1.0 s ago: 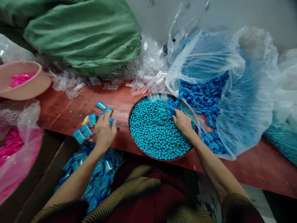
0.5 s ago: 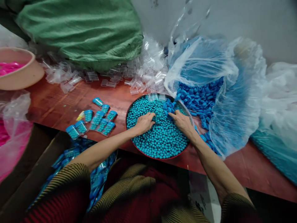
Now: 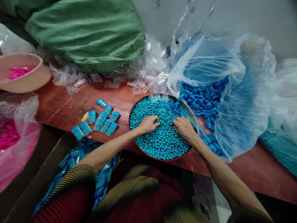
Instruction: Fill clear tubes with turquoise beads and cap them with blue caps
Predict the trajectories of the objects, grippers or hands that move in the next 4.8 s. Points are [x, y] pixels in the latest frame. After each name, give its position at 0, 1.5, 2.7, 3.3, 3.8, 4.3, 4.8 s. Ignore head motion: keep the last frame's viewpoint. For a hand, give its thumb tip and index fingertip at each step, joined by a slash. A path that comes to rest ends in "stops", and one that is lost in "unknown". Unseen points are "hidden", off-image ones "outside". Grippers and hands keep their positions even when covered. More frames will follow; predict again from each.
clear plastic tube: [157, 121] [157, 124] [156, 128] [159, 130] [155, 132] [120, 120] [115, 120]
blue cap: [174, 123] [160, 121] [158, 125] [160, 124] [155, 126] [138, 123] [120, 120]
blue cap: hidden hidden hidden hidden hidden [169, 106] [172, 120]
left hand: [159, 124]/[159, 121] [158, 125]/[160, 121] [159, 126]/[159, 122] [162, 129]/[164, 121] [157, 128]/[158, 124] [135, 115]/[136, 113] [160, 121]/[160, 116]
right hand: [174, 125]/[174, 125] [164, 124]/[163, 125] [166, 129]/[167, 123] [153, 136]/[160, 120] [149, 137]/[155, 123] [168, 108]/[169, 105] [175, 123]/[174, 122]

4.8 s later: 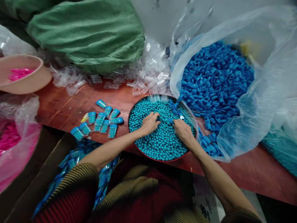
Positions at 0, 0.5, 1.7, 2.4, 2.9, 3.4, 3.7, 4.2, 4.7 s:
clear plastic tube: [158, 120] [161, 123] [155, 121] [157, 124] [159, 126] [160, 127] stops
blue cap: [172, 121] [166, 123] hidden [167, 122] [163, 123] [163, 123] [162, 124] [162, 126] [162, 128]
left hand: [160, 122]/[160, 117] [161, 122]/[162, 119] [154, 121]/[155, 121] [158, 124]/[158, 121] [160, 126]/[161, 121] [161, 127]/[162, 121] [161, 128]/[163, 119] [161, 129]/[164, 122] [161, 129]/[161, 123]
right hand: [175, 124]/[174, 123] [167, 126]/[167, 121] [165, 120]/[171, 119] [166, 121]/[166, 117] [163, 125]/[160, 121] [165, 123]/[165, 122] [165, 125]/[162, 127] [165, 130]/[162, 131] [168, 126]/[166, 119]

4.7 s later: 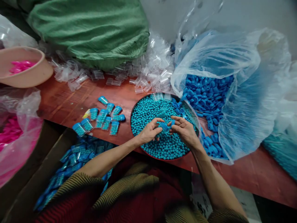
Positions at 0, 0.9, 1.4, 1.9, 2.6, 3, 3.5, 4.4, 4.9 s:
clear plastic tube: [161, 127] [163, 129] [161, 128] [163, 129] [161, 132] [158, 136] [116, 112] [120, 112] [120, 112]
blue cap: [165, 127] [164, 123] [163, 125] [166, 126] [161, 126] [158, 129] [146, 123] [126, 111] [126, 111]
blue cap: hidden hidden hidden hidden hidden hidden [183, 112] [178, 119] [175, 122]
left hand: [163, 128]/[164, 122] [167, 128]/[167, 121] [164, 129]/[166, 121] [165, 132]/[168, 119] [164, 130]/[164, 124] [162, 130]/[161, 128] [128, 113]/[129, 108] [162, 116]/[161, 114] [160, 118]/[160, 118]
right hand: [171, 125]/[169, 118] [155, 135]/[165, 118] [161, 134]/[160, 121] [168, 127]/[166, 122] [153, 139]/[161, 121] [149, 140]/[157, 123] [184, 114]/[184, 111] [186, 127]/[179, 121] [174, 124]/[174, 123]

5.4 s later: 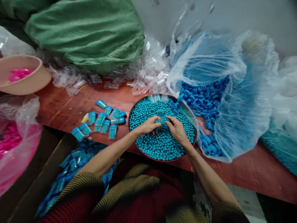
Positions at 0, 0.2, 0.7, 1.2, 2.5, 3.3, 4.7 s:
clear plastic tube: [159, 123] [161, 124] [161, 126] [161, 126] [162, 130] [124, 113] [109, 109]
blue cap: [166, 120] [164, 121] [164, 123] [164, 123] [163, 126] [128, 110] [111, 105]
left hand: [163, 124]/[162, 121] [164, 126]/[165, 120] [163, 128]/[167, 121] [163, 127]/[165, 118] [164, 131]/[166, 121] [128, 113]/[129, 107] [160, 123]/[158, 121]
right hand: [165, 121]/[163, 117] [167, 124]/[163, 118] [167, 127]/[163, 122] [168, 124]/[162, 122] [154, 137]/[163, 119] [160, 115]/[158, 108] [171, 113]/[172, 111]

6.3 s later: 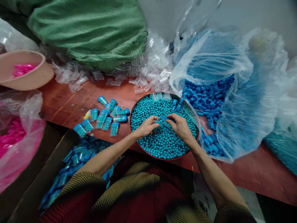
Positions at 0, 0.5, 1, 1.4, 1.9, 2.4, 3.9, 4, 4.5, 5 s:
clear plastic tube: [158, 122] [159, 124] [158, 126] [160, 123] [163, 130] [156, 129] [118, 121] stops
blue cap: [165, 118] [162, 122] [161, 124] [163, 121] [163, 124] [156, 122] hidden hidden [124, 119] [124, 119]
bunch of empty clear tubes: [161, 97] [161, 97] [161, 97] [161, 97] [161, 97] [161, 97] [162, 97] [161, 99] [158, 110] [158, 113]
left hand: [160, 125]/[159, 121] [162, 127]/[163, 117] [162, 127]/[162, 121] [163, 127]/[163, 116] [167, 127]/[167, 122] [157, 124]/[158, 119] [158, 99]/[159, 94] [157, 103]/[158, 97] [146, 108]/[149, 103] [151, 110]/[150, 110]
right hand: [166, 120]/[164, 119] [166, 124]/[162, 124] [166, 130]/[163, 126] [162, 129]/[163, 117] [157, 134]/[163, 120] [152, 135]/[158, 119] [164, 99]/[165, 95] [163, 102]/[163, 99] [173, 110]/[165, 109] [167, 123]/[160, 119]

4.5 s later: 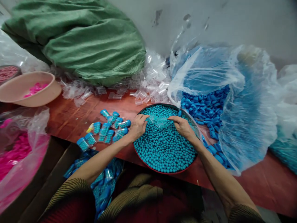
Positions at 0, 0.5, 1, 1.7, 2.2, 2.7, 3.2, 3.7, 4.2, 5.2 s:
bunch of empty clear tubes: [159, 121] [159, 124] [155, 123] [152, 122] [160, 128] [160, 121] [162, 117] [163, 117] [163, 117] hidden
left hand: [146, 119]/[149, 114] [152, 121]/[151, 120] [151, 128]/[151, 123] [153, 121]/[151, 119] [152, 131]/[150, 125] [147, 127]/[150, 125] [152, 124]/[158, 119] [158, 125]/[163, 121] [165, 132]/[162, 118] [161, 137]/[162, 126]
right hand: [173, 121]/[166, 119] [168, 133]/[161, 130] [158, 123]/[155, 119] [155, 123]/[153, 120] [165, 136]/[161, 133] [163, 135]/[162, 131] [171, 125]/[168, 120] [169, 127]/[168, 123] [164, 131]/[162, 128] [160, 124]/[160, 129]

